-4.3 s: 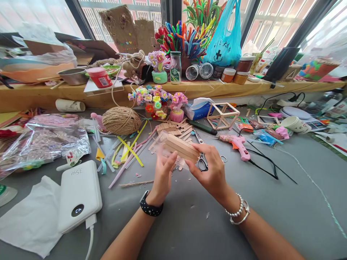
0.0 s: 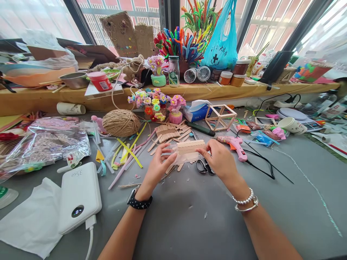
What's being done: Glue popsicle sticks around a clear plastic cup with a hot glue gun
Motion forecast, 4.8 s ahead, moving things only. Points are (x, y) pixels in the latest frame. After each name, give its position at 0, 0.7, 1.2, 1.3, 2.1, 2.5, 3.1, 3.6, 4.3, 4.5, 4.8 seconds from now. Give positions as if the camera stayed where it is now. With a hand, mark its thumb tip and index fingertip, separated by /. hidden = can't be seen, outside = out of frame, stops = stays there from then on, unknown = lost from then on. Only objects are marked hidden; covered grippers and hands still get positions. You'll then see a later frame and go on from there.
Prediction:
pink hot glue gun: (235, 144) (235, 144) (235, 144) (235, 144) (235, 144) (233, 141) (226, 130) (208, 139) stops
single wooden popsicle stick: hidden (187, 146) (184, 146) (184, 147) (183, 148) (180, 144) (182, 146) (178, 148) stops
left hand: (176, 153)/(170, 145) (172, 150)/(169, 146) (171, 152)/(172, 146) (171, 152)/(172, 146) (172, 154)/(173, 152) (166, 151)/(167, 148) (170, 154)/(169, 150) (172, 155)/(170, 152) stops
right hand: (197, 149)/(207, 153) (202, 144)/(207, 152) (201, 146)/(198, 146) (199, 148)/(197, 146) (211, 138)/(208, 142) (227, 146)/(235, 148) (221, 138)/(228, 140) (205, 148)/(215, 143) (206, 149)/(212, 147) stops

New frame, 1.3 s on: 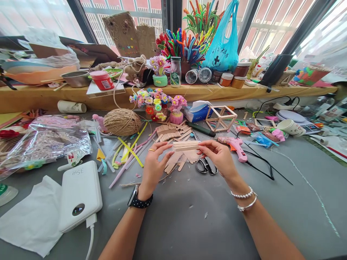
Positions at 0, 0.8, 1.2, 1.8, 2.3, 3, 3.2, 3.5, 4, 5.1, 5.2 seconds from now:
pink hot glue gun: (235, 144) (235, 144) (233, 142) (227, 131) (209, 138) (207, 140) (207, 140) (208, 140) (207, 140) (210, 138) (210, 138)
single wooden popsicle stick: (185, 147) (184, 148) (181, 144) (183, 145) (179, 147) stops
left hand: (172, 151)/(173, 146) (174, 153)/(174, 151) (168, 151)/(169, 147) (172, 153)/(171, 149) (173, 154)/(172, 152) stops
right hand: (200, 147)/(198, 146) (212, 138)/(209, 142) (227, 146)/(235, 148) (221, 138)/(229, 141) (206, 148)/(216, 143) (207, 149)/(213, 147) (206, 149)/(213, 147) (207, 148)/(214, 146) (207, 149)/(213, 149) (210, 147)/(216, 144) (210, 147)/(216, 144)

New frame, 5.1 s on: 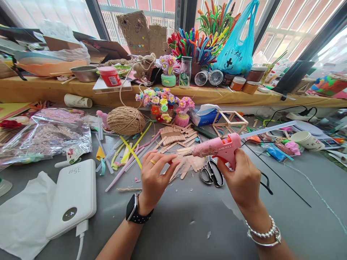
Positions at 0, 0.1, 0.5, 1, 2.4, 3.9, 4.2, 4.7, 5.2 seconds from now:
pink hot glue gun: (221, 147) (221, 147) (224, 145) (226, 145) (229, 143) (233, 141) stops
right hand: (220, 156)/(226, 153) (220, 156)/(226, 153) (222, 156)/(229, 153) (223, 154)/(231, 152) (229, 152)/(234, 149) (235, 151)/(238, 147) (236, 150)/(240, 148) (237, 151)/(240, 148) (238, 151)/(242, 145)

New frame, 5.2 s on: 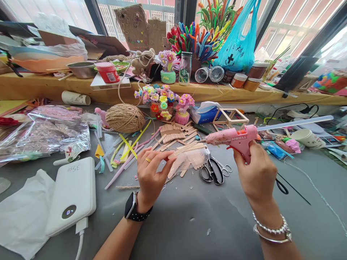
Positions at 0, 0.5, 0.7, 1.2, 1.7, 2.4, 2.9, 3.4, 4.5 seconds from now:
pink hot glue gun: (236, 137) (237, 137) (247, 136) (219, 149) (217, 150) (216, 149) (217, 150) (217, 150) (220, 148)
single wooden popsicle stick: (187, 148) (188, 150) (188, 150) (182, 154) stops
right hand: (238, 149)/(242, 143) (237, 148)/(242, 144) (237, 147)/(248, 145) (213, 158)/(224, 158) (212, 159)/(222, 160) (213, 158)/(222, 160) (215, 158)/(223, 159) (215, 158)/(223, 159) (217, 157)/(225, 160)

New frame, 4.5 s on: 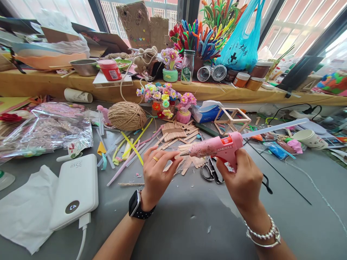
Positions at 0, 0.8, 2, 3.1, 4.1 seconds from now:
pink hot glue gun: (222, 147) (221, 146) (246, 135) (261, 154) (261, 154)
single wooden popsicle stick: (185, 152) (185, 152) (181, 144) (190, 151) (186, 145)
left hand: (180, 158)/(179, 156) (180, 157)/(179, 155) (168, 152)/(167, 148) (178, 158)/(178, 154) (167, 152)/(168, 149)
right hand: (219, 156)/(227, 158) (220, 155)/(227, 156) (234, 144)/(246, 149) (224, 149)/(224, 146) (227, 147)/(227, 150)

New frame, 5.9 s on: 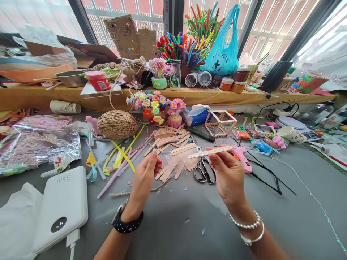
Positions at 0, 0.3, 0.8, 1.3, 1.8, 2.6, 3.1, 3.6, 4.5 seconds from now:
clear plastic cup with popsicle sticks: (184, 155) (184, 156) (184, 156) (181, 159) (179, 159) (181, 157) (182, 157) (182, 157) (191, 160)
single wooden popsicle stick: (210, 152) (229, 140) (202, 149) (181, 157) (180, 158) (180, 160) (180, 159) (180, 160) (192, 163)
left hand: (156, 152)/(163, 164) (172, 156)/(176, 159) (174, 160)/(176, 157) (174, 161)/(179, 158) (176, 161)/(176, 158) (182, 165)/(180, 159) (182, 165)/(180, 159) (180, 164)/(178, 159) (176, 164)/(180, 158)
right hand: (209, 155)/(208, 151) (226, 143)/(227, 141) (210, 151)/(209, 158) (199, 158)/(196, 164) (196, 161)/(193, 167) (192, 164)/(190, 169) (192, 165)/(190, 170) (194, 160)/(192, 167) (210, 159)/(204, 144)

